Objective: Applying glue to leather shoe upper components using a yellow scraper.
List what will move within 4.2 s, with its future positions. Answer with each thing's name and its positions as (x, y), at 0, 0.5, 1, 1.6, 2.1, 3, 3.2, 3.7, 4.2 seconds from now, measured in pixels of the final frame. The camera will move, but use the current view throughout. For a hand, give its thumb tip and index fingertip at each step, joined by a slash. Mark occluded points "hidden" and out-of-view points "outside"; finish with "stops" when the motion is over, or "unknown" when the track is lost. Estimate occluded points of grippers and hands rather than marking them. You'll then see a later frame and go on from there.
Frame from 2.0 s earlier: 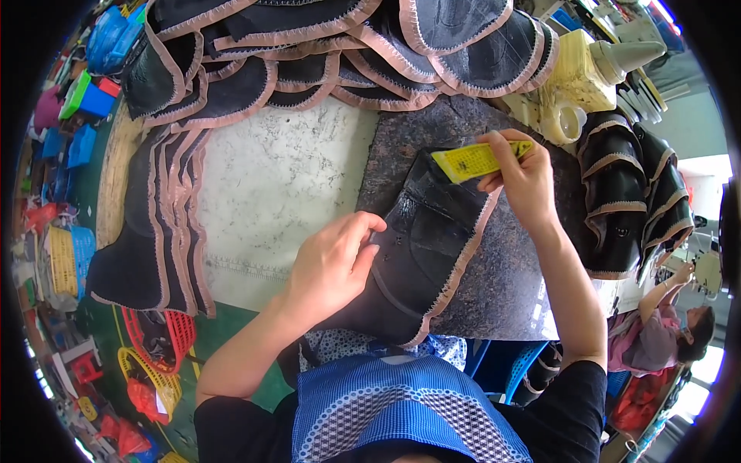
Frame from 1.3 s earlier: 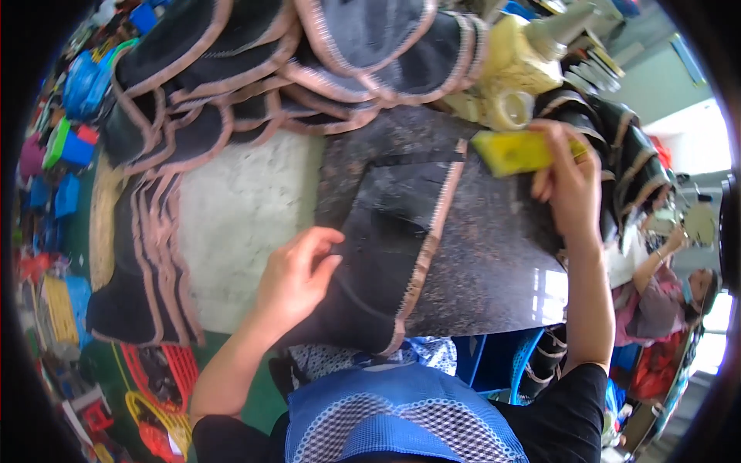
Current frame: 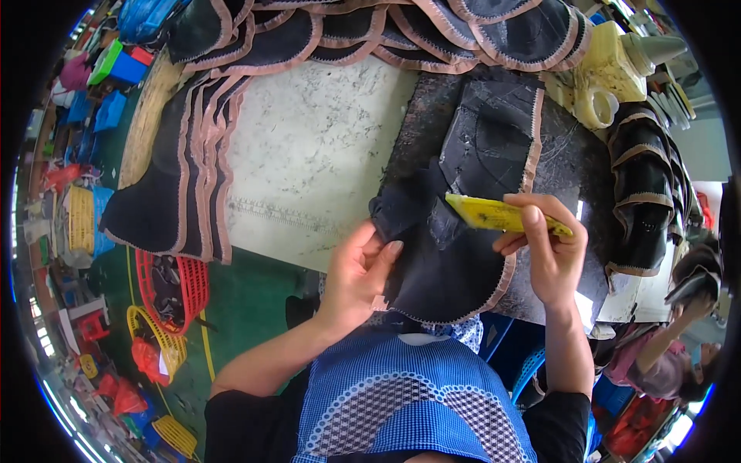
yellow glue scraper brush: (500, 215) (444, 256) (479, 224) (506, 229) (487, 232) (651, 155) (613, 117) (491, 204) (436, 267)
left hand: (402, 246)/(403, 220) (400, 253)/(400, 233) (401, 256)/(401, 234) (399, 253)/(399, 231) (398, 252)/(397, 227) (389, 197)/(394, 176) (387, 205)/(390, 185) (399, 189)/(406, 165) (411, 171)/(419, 144)
right hand: (524, 210)/(507, 202) (450, 278)/(461, 252) (481, 238)/(493, 221) (525, 226)/(514, 221) (499, 232)/(493, 220) (667, 150)/(657, 142) (626, 108)/(621, 108) (517, 184)/(500, 198) (446, 250)/(454, 256)

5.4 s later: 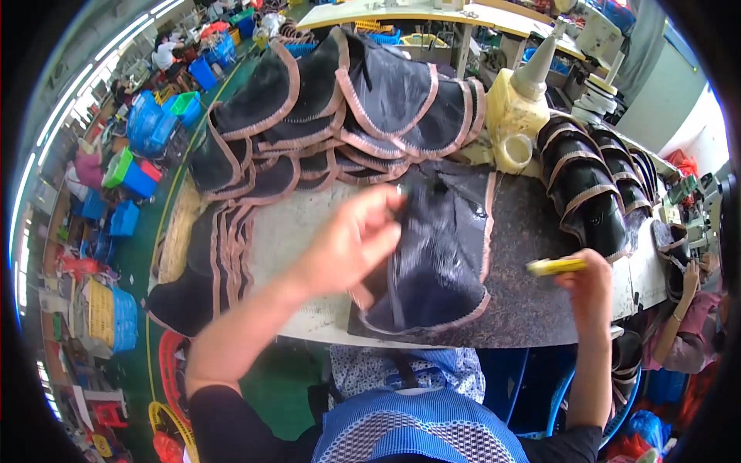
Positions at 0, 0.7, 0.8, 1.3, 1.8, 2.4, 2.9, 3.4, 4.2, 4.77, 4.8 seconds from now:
yellow glue scraper brush: (556, 266) (587, 280) (576, 271) (564, 244) (541, 149) (493, 211) (430, 215) (476, 215) (445, 243) (534, 151) (534, 150)
black leather shoe upper with pink trim: (434, 249) (426, 94) (429, 101) stops
black leather shoe upper with pink trim: (192, 275) (192, 275) (192, 275) (208, 280) (177, 281) (411, 281) (418, 282) (417, 276) (417, 280) (424, 258) (424, 258)
left hand: (400, 229)/(409, 205) (385, 49)/(387, 36) (383, 32)/(390, 12) (219, 237)/(201, 239) (146, 250)/(136, 215) (385, 280)/(382, 254) (389, 281)/(387, 260) (387, 282)/(384, 261) (386, 278)/(384, 260) (353, 240)/(348, 228) (333, 240)/(328, 231)
right hand: (592, 254)/(574, 260) (618, 278)/(604, 278) (607, 266)/(593, 268) (596, 241)/(582, 235) (548, 138)/(545, 140) (512, 185)/(497, 195) (434, 196)/(441, 205) (476, 196)/(479, 199) (450, 242)/(456, 240) (540, 131)/(537, 137) (543, 131)/(537, 138)

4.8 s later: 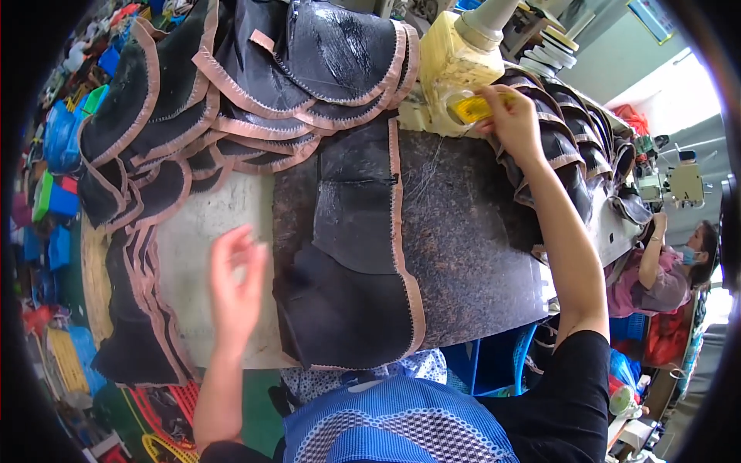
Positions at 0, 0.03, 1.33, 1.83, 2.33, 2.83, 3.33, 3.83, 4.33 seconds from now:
yellow glue scraper brush: (475, 108) (475, 106) (347, 283) (342, 325) (373, 271) (421, 313) (493, 175) (470, 120) (361, 309)
black leather shoe upper with pink trim: (350, 257) (350, 257) (343, 259) (350, 268) (348, 268) (356, 277) (352, 266) (352, 256) (348, 268)
left hand: (260, 252)/(252, 238) (237, 258)/(229, 247) (314, 327)/(305, 325) (315, 326)/(304, 316) (311, 323)/(299, 314) (297, 313)/(282, 299) (283, 296)/(275, 277) (277, 297)/(271, 273) (282, 282)/(273, 263)
right hand: (485, 85)/(478, 91) (487, 85)/(478, 92) (355, 297)/(358, 278) (354, 341)/(354, 316) (378, 266)/(380, 258) (421, 306)/(426, 297) (523, 156)/(508, 158) (496, 105)/(482, 109) (358, 291)/(369, 297)

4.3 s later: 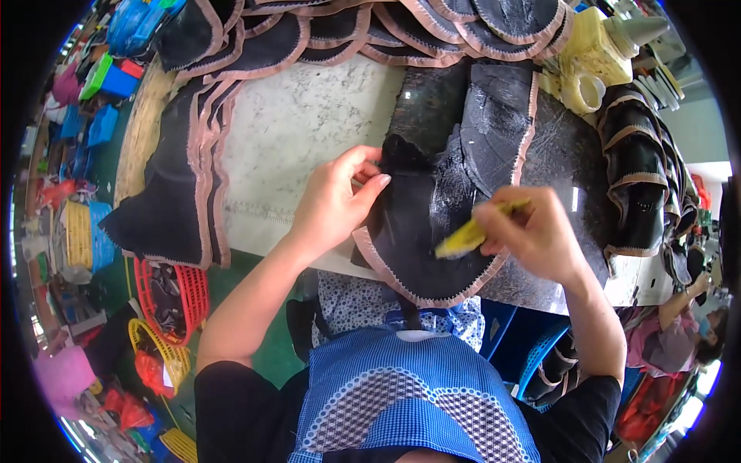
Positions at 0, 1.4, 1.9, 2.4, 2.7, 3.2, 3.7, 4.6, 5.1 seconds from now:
yellow glue scraper brush: (470, 234) (469, 267) (631, 236) (607, 221) (608, 215) (635, 135) (593, 104) (508, 160) (506, 144)
black leather shoe upper with pink trim: (457, 191) (470, 180) hidden outside stops
black leather shoe upper with pink trim: (162, 197) (162, 197) (162, 197) (162, 197) (198, 182) (155, 187) (428, 198) (424, 218) (439, 208)
left hand: (384, 178)/(380, 156) (407, 155)/(407, 130) unknown
right hand: (479, 212)/(479, 225) (484, 268)/(488, 262) (657, 248)/(643, 239) (642, 232)/(628, 224) (637, 220)/(625, 210) (656, 132)/(643, 126) (619, 107)/(604, 105) (505, 140)/(516, 144) (516, 139)/(519, 135)

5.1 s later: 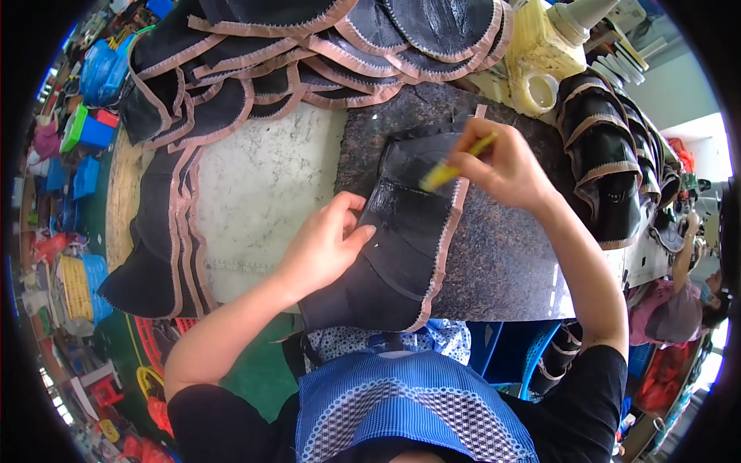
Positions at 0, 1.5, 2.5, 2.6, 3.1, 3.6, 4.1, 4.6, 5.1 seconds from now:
yellow glue scraper brush: (449, 169) (556, 101) (412, 247) (419, 231) (400, 288) (410, 276) (464, 256) (518, 248) (555, 102)
black leather shoe upper with pink trim: (396, 241) (404, 222) (409, 208) (409, 226) (420, 217) (420, 214) (420, 228) (422, 224) (413, 212)
left hand: (368, 232)/(359, 208) (302, 187)/(291, 167) (364, 285)/(360, 268) (363, 288)/(357, 278) (362, 290)/(358, 277) (365, 291)/(360, 284) (365, 290)/(353, 275) (351, 260)/(347, 246) (332, 229)/(330, 219)
right hand: (458, 163)/(462, 156) (574, 86)/(562, 88) (419, 264)/(424, 245) (424, 248)/(430, 232) (413, 304)/(415, 285) (423, 284)/(427, 267) (470, 253)/(469, 243) (546, 224)/(535, 223) (572, 87)/(560, 91)

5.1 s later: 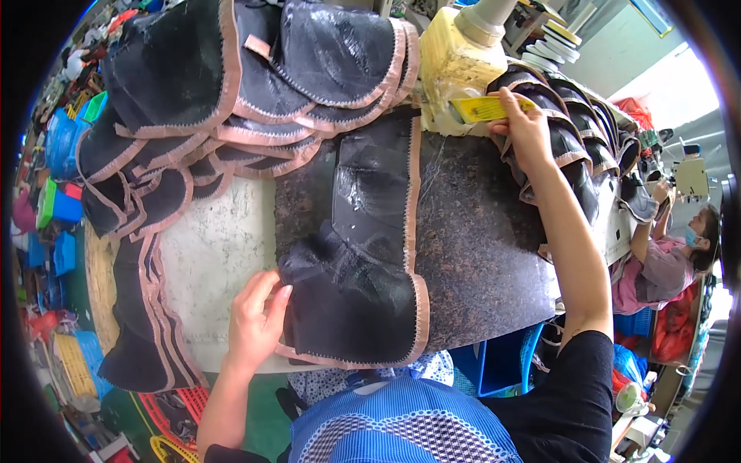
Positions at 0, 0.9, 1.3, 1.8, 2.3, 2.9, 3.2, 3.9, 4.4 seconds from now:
yellow glue scraper brush: (489, 109) (329, 248) (338, 314) (386, 323) (420, 295) (575, 244) (568, 252) (532, 215) (497, 100)
black leather shoe upper with pink trim: (365, 255) (369, 259) (362, 252) (360, 261) (367, 255) hidden hidden (248, 11) (248, 11)
black leather shoe upper with pink trim: (133, 324) (133, 324) (133, 324) (133, 324) (133, 324) hidden hidden (146, 315) (142, 360)
left hand: (287, 289)/(283, 281) (296, 269)/(295, 250) (295, 268)/(294, 246) (296, 265)/(294, 241) (310, 248)/(311, 219) unknown
right hand: (503, 88)/(493, 95) (339, 233)/(336, 233) (334, 297)/(338, 300) (373, 314)/(393, 306) (432, 290)/(440, 289) (606, 249)/(591, 242) (603, 257)/(587, 250) (566, 208)/(550, 205) (501, 86)/(499, 86)

